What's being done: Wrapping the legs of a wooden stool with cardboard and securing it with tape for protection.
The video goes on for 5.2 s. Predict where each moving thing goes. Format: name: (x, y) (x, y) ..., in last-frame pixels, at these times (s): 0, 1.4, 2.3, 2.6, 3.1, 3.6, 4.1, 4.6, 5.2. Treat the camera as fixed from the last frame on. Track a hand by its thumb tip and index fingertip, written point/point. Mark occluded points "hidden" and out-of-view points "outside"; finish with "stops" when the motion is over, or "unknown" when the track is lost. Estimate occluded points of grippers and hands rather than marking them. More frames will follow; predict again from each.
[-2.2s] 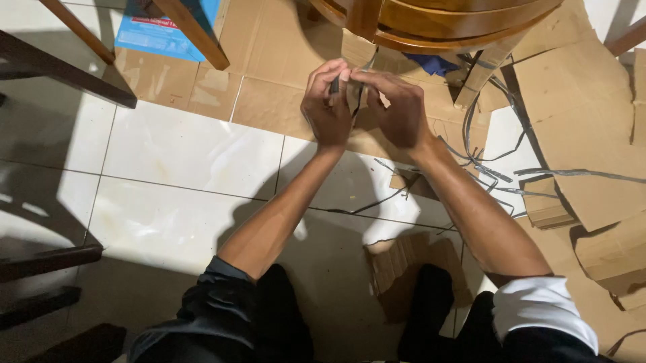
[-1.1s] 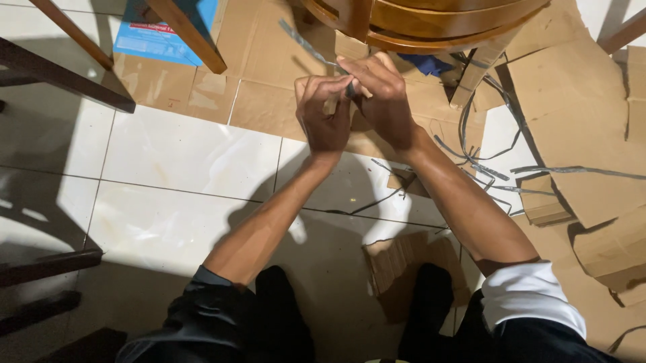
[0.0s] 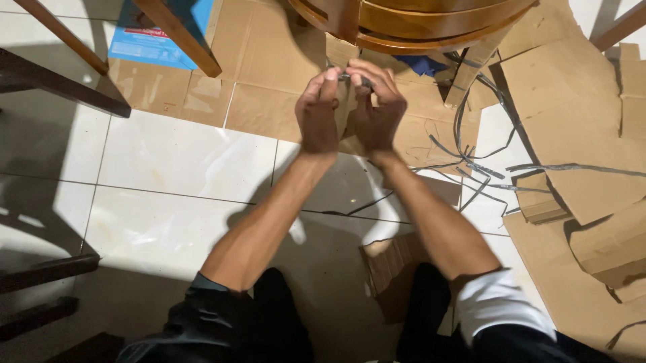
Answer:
wide gray plastic tie string: (345, 77) (357, 65) (363, 84) (363, 82) (351, 65) (346, 65) (351, 62) (348, 61) (355, 63)
left hand: (331, 75)/(341, 71) (347, 65)/(340, 72) (352, 78)/(347, 70) (352, 75)/(347, 72) (351, 75)/(345, 75) (349, 78)/(348, 75) (350, 73)/(349, 69) (346, 74)/(346, 72) (329, 73)/(331, 73)
right hand: (357, 75)/(347, 71) (370, 64)/(365, 68) (346, 86)/(343, 89) (356, 86)/(352, 89) (360, 70)/(359, 69) (349, 73)/(350, 67) (359, 68)/(352, 68) (359, 62)/(353, 74) (382, 57)/(375, 73)

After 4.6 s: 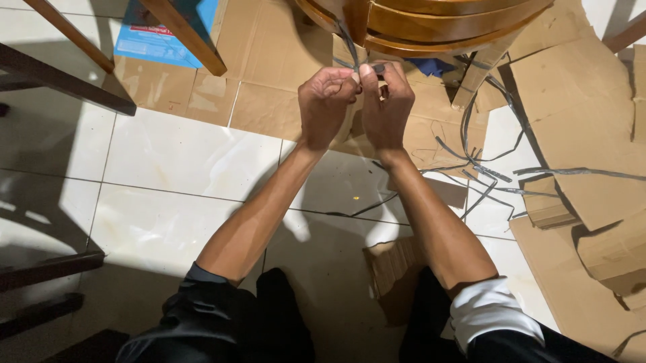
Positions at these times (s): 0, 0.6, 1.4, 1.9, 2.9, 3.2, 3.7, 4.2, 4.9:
thin dark gray tie string: (368, 209) (368, 209) (368, 209) (368, 209) (368, 209) (368, 209) (334, 155) (355, 110) (357, 142)
short thin gray tie string: (378, 165) (378, 165) (378, 165) (378, 165) (383, 191) (398, 142) (404, 152) stops
left hand: (354, 77)/(354, 76) (337, 76)/(338, 76) (308, 84)/(308, 82) (346, 144)/(347, 138) (335, 175)/(339, 162) (333, 175)/(337, 162) (316, 159)/(320, 150) (339, 119)/(332, 98) (353, 129)/(342, 100)
right hand: (368, 66)/(361, 78) (390, 61)/(383, 76) (463, 140)/(469, 141) (465, 132)/(478, 120) (351, 158)/(352, 151) (366, 173)/(362, 169) (362, 178)/(359, 172) (369, 94)/(361, 97) (353, 107)/(356, 109)

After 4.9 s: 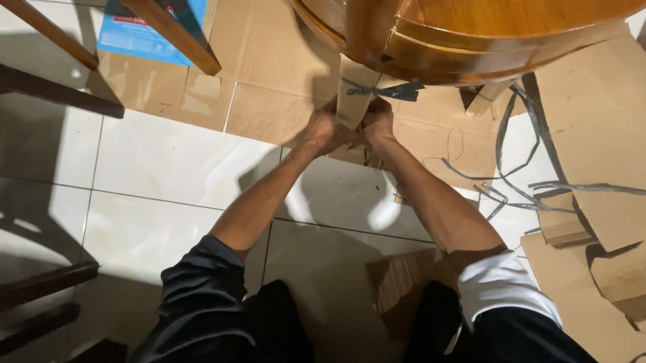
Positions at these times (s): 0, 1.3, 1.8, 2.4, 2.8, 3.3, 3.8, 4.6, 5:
thin dark gray tie string: (363, 146) (358, 147) (357, 127) (350, 110) (344, 116) (341, 106) (346, 115) (341, 112) (342, 111)
left hand: (360, 136)/(348, 102) (368, 129)/(342, 92) (363, 123)/(342, 99) (346, 113)/(342, 102) (329, 95)/(339, 99) (330, 114)/(331, 115) (333, 130)/(333, 127) (348, 141)/(344, 145) (350, 144)/(344, 146)
right hand: (359, 105)/(362, 107) (362, 108)/(364, 112) (337, 140)/(347, 106) (343, 114)/(348, 87) (335, 119)/(345, 97) (358, 114)/(373, 95) (377, 140)/(363, 122) (350, 129)/(345, 129) (351, 134)/(345, 130)

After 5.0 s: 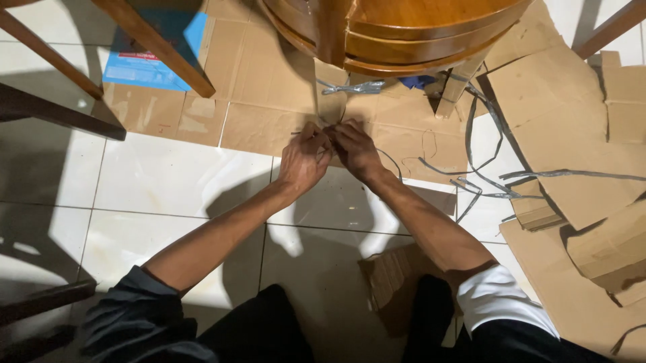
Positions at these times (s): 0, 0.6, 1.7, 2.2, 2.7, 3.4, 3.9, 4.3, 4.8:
thin dark gray tie string: (325, 126) (332, 130) (337, 128) (337, 125) (336, 129) (332, 126) (332, 133) (339, 121) (337, 123)
left hand: (331, 148)/(326, 150) (328, 125)/(324, 129) (326, 135)/(324, 134) (332, 121)/(333, 126) (332, 123)/(322, 121) (329, 124)/(330, 133) (319, 130)/(326, 140) (311, 123)/(322, 132) (309, 127)/(312, 131)
right hand: (330, 137)/(324, 134) (336, 135)/(333, 138) (351, 131)/(351, 133) (345, 129)/(342, 135) (343, 133)/(342, 137) (340, 133)/(336, 137) (345, 138)/(343, 145) (368, 110)/(361, 115) (370, 106)/(361, 113)

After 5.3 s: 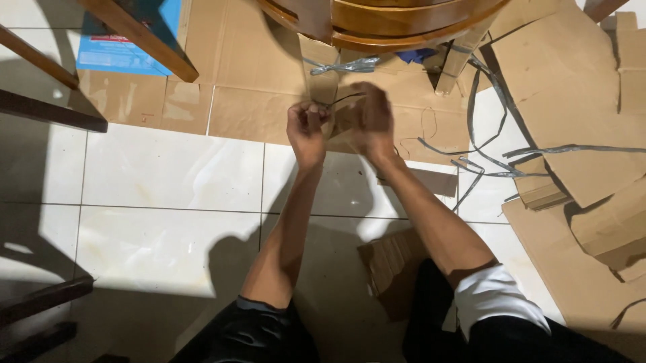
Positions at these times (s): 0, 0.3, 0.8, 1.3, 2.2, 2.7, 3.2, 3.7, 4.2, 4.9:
short thin gray tie string: (397, 152) (397, 152) (397, 152) (397, 152) (397, 152) (397, 152) (397, 152) (397, 152) (368, 122) (350, 129)
left hand: (311, 104)/(312, 106) (325, 101)/(321, 102) (325, 107)/(320, 105) (327, 106)/(328, 108) (328, 108)/(329, 109) (327, 107)/(321, 107) (324, 107)/(325, 108) (309, 112)/(305, 97) (339, 112)/(309, 97) (341, 117)/(330, 100)
right hand: (356, 98)/(359, 84) (339, 105)/(339, 103) (337, 106)/(339, 104) (334, 113)/(334, 115) (334, 109)/(331, 113) (335, 106)/(336, 119) (338, 104)/(336, 111) (365, 106)/(360, 108) (374, 131)/(378, 131) (348, 105)/(349, 113)

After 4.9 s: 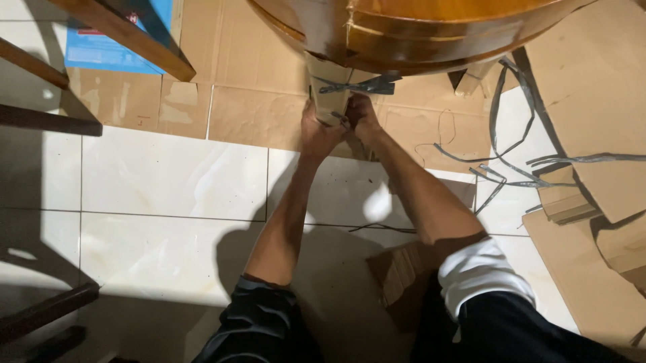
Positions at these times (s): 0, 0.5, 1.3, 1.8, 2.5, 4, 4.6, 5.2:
short thin gray tie string: (355, 129) (371, 149) (327, 123) (314, 129) (319, 126) (325, 132) (320, 127) (314, 126)
left hand: (345, 123)/(333, 105) (346, 133)/(318, 97) (318, 118)/(316, 133) (325, 138)/(324, 148) (323, 128)/(328, 133) (322, 128)/(313, 137) (328, 130)/(322, 133) (323, 129)/(321, 124)
right hand: (353, 102)/(354, 110) (343, 101)/(344, 101) (338, 122)/(341, 117) (325, 127)/(320, 129) (320, 129)/(320, 135) (331, 129)/(327, 133) (329, 121)/(328, 123) (322, 127)/(328, 123)

